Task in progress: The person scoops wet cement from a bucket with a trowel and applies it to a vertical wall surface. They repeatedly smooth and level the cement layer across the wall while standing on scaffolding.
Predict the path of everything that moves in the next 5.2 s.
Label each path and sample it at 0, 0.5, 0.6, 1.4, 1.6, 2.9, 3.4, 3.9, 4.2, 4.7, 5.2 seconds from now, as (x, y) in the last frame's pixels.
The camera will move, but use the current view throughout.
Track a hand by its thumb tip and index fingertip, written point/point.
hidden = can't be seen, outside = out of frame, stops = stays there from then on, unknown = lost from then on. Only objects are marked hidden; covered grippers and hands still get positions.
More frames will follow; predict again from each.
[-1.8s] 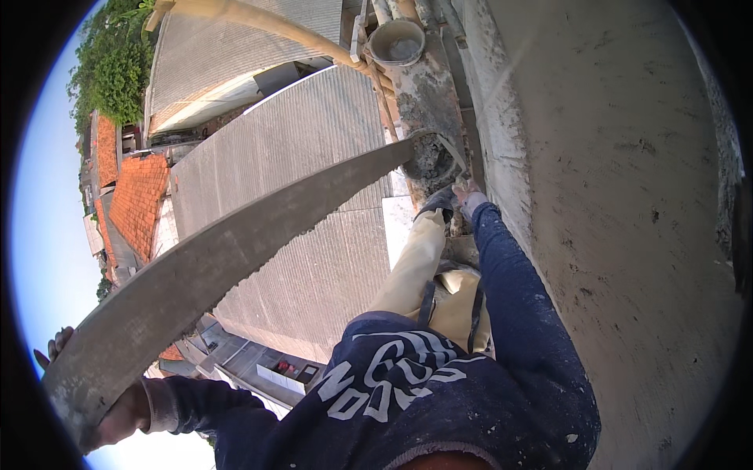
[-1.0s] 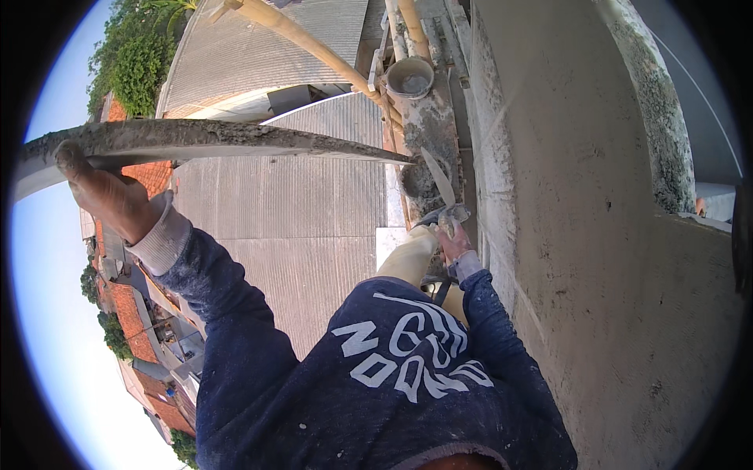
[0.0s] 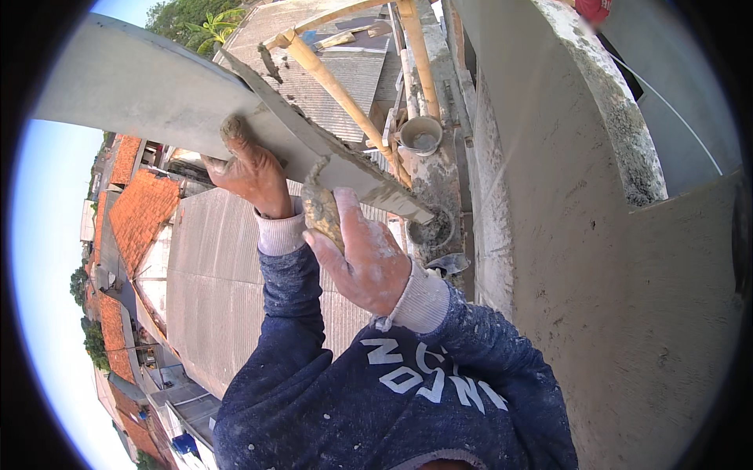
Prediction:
long aluminium screed bar: (224, 106) (226, 252) (248, 261) (263, 289) (261, 283) (169, 97) outside outside (524, 9) (592, 74) (556, 46)
pointed trowel with wooden handle: (300, 129) (415, 230) (425, 235) (450, 235) (440, 232) (483, 252) (504, 260) (522, 290) (516, 292) (515, 303) (499, 304)
left hand: (228, 127)/(214, 123) (191, 226)/(166, 213) (178, 240)/(155, 221) (124, 246)/(121, 223) (116, 247)/(116, 224) (76, 217)/(91, 196) (70, 130)/(91, 120) outside outside (640, 83)/(615, 81) (653, 127)/(649, 123)
right hand: (316, 243)/(338, 194) (408, 271)/(420, 259) (417, 266)/(428, 255) (439, 260)/(452, 258) (431, 260)/(445, 252) (471, 278)/(487, 274) (486, 288)/(501, 288) (498, 309)/(507, 314) (490, 313)/(498, 318) (485, 317)/(494, 325) (473, 308)/(481, 323)

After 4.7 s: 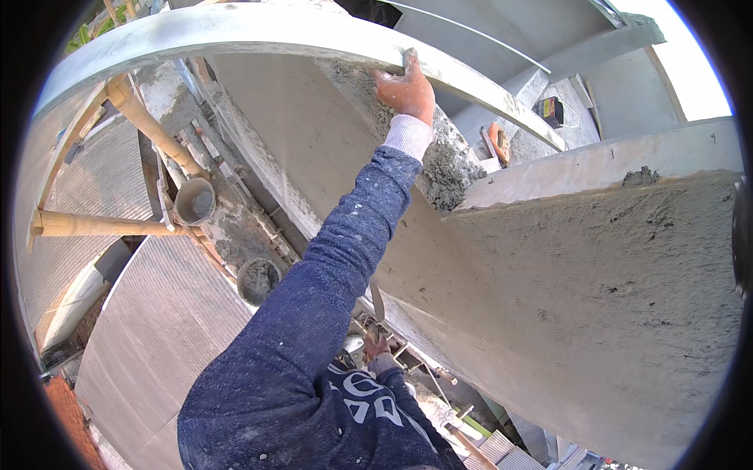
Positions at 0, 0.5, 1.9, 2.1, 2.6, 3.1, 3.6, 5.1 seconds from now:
long aluminium screed bar: (341, 38) (294, 26) (286, 11) (286, 11) (286, 11) (286, 11) (286, 11) hidden
pointed trowel with wooden handle: (376, 305) (365, 314) (380, 385) (377, 385) (395, 340) (376, 366) (383, 416) (419, 376)
white water bucket with blue brush inside: hidden (398, 396) (398, 396) (398, 396) (398, 396) (398, 396) (398, 396) (392, 349)
left hand: (414, 57)/(375, 64) (435, 79)/(428, 75) (318, 205)/(319, 196) (343, 214)/(342, 207) (304, 240)/(302, 233) (313, 267)/(311, 260) (290, 320)/(282, 313) (285, 317)/(278, 308)
right hand: (363, 336)/(374, 332) (349, 337)/(363, 336) (356, 394)/(356, 396) (358, 393)/(361, 394) (378, 365)/(382, 365) (375, 377)/(378, 372) (366, 404)/(364, 401) (392, 373)/(390, 370)

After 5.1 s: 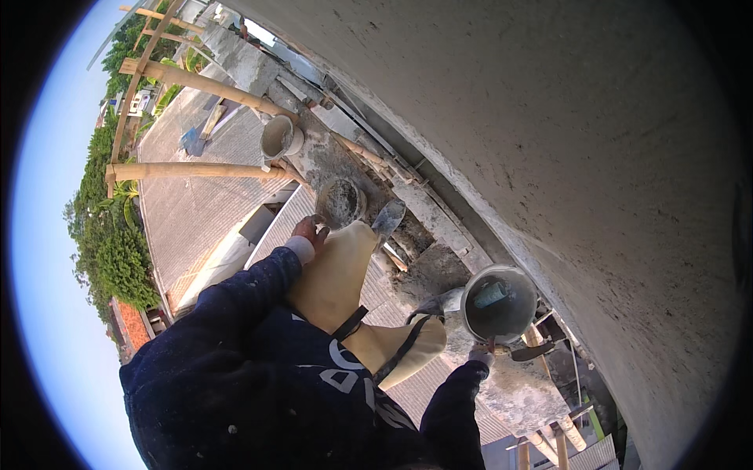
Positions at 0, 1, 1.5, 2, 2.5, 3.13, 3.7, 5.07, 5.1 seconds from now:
pointed trowel with wooden handle: (527, 351) (463, 195) (368, 171) (372, 167) (428, 151) (439, 161) (423, 150) (505, 343) (507, 342)
dark bucket of wet cement: (340, 202) (340, 202) (340, 202) (339, 208) (335, 196) (319, 178) (337, 213) (338, 202) (338, 202)
white water bucket with blue brush inside: (499, 304) (395, 207) (333, 190) (337, 190) (375, 185) (382, 202) (379, 184) (480, 332) (479, 331)
left hand: (325, 230)/(321, 220) (337, 253)/(331, 257) (335, 232)/(330, 247) (323, 230)/(329, 231) (317, 195)/(323, 202) (304, 181)/(306, 192) (325, 216)/(326, 225) (309, 210)/(297, 206) (311, 213)/(299, 208)
right hand: (491, 339)/(491, 335) (422, 228)/(432, 234) (352, 198)/(375, 182) (358, 196)/(379, 182) (410, 193)/(435, 174) (419, 209)/(440, 191) (427, 189)/(433, 172) (506, 354)/(507, 343) (507, 353)/(508, 342)

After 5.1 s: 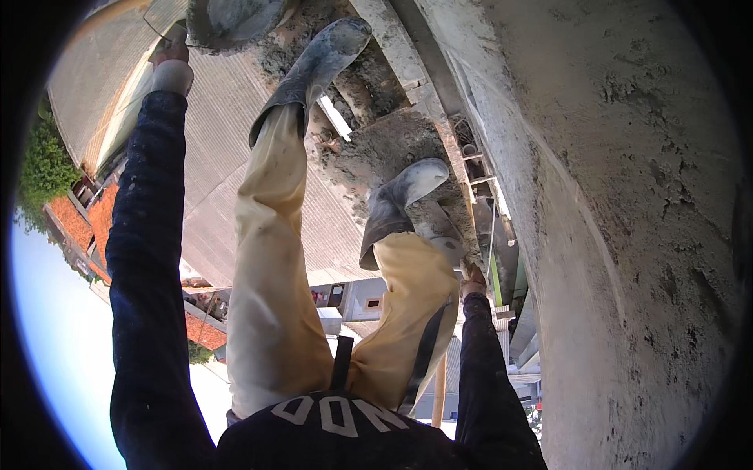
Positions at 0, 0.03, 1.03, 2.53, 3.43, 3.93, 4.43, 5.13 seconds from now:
pointed trowel with wooden handle: (466, 264) (468, 263) outside outside outside (290, 2) outside outside
dark bucket of wet cement: (239, 14) (239, 14) (263, 5) outside stops
white water bucket with blue brush inside: (435, 235) (435, 232) (327, 292) hidden hidden hidden hidden hidden
left hand: (180, 40)/(163, 38) (185, 43)/(167, 40) (232, 38)/(225, 45) (241, 35)/(225, 31) (234, 34)/(219, 28) (238, 36)/(225, 31) (238, 33)/(224, 33) (233, 31)/(222, 29)
right hand: (464, 281)/(468, 264) (465, 280)/(469, 263) (382, 4)/outside (315, 25)/(309, 2) outside (318, 23)/(314, 3) outside outside

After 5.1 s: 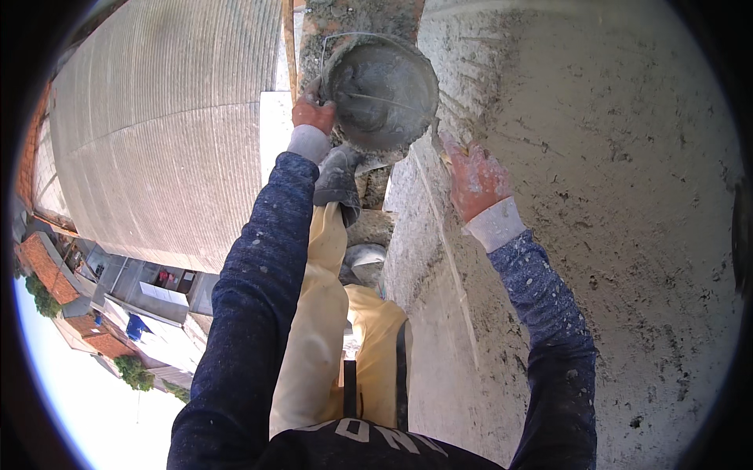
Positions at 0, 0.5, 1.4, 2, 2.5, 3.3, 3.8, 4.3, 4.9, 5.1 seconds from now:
pointed trowel with wooden handle: (394, 106) (393, 109) (373, 111) (372, 113) (377, 85) (374, 123) (413, 78) (393, 109) (385, 30) (325, 67)
dark bucket of wet cement: (380, 94) (377, 96) (378, 92) (376, 93) (376, 89) (368, 99) (373, 93) (364, 92) stops
left hand: (334, 104)/(319, 80) (329, 107)/(318, 84) (335, 108)/(323, 84) (329, 107)/(320, 84) (330, 108)/(318, 81) (319, 112)/(311, 90) (326, 115)/(311, 98) (328, 120)/(314, 103) (376, 160)/(371, 149) (374, 162)/(369, 150)
right hand: (461, 169)/(451, 133) (421, 152)/(422, 123) (387, 161)/(391, 130) (378, 162)/(384, 134) (388, 149)/(397, 112) (383, 172)/(389, 141) (426, 145)/(426, 112) (433, 182)/(432, 147) (422, 89)/(429, 60) (398, 102)/(382, 76)

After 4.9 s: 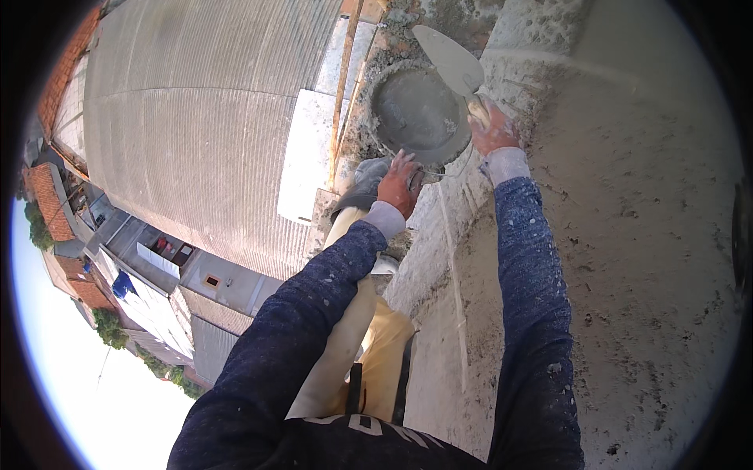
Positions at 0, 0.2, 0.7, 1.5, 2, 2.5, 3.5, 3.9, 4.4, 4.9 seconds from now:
pointed trowel with wooden handle: (454, 65) (394, 83) (511, 105) (437, 141) (445, 129) (454, 274) (420, 298) (418, 297) (509, 264) (542, 249)
left hand: (420, 177)/(417, 167) (417, 178)/(415, 167) (384, 123)/(378, 118) (389, 122)/(379, 101) (374, 115)/(362, 101) (519, 202)/(521, 197) (551, 201)/(549, 189) (561, 203)/(554, 194) (473, 224)/(466, 220) (441, 271)/(436, 265)
right hand: (474, 125)/(485, 100) (451, 130)/(442, 104) (537, 184)/(541, 147) (461, 207)/(470, 180) (453, 201)/(469, 177) (418, 304)/(430, 301) (383, 326)/(391, 323) (385, 324)/(390, 321) (467, 285)/(477, 286) (505, 270)/(506, 272)

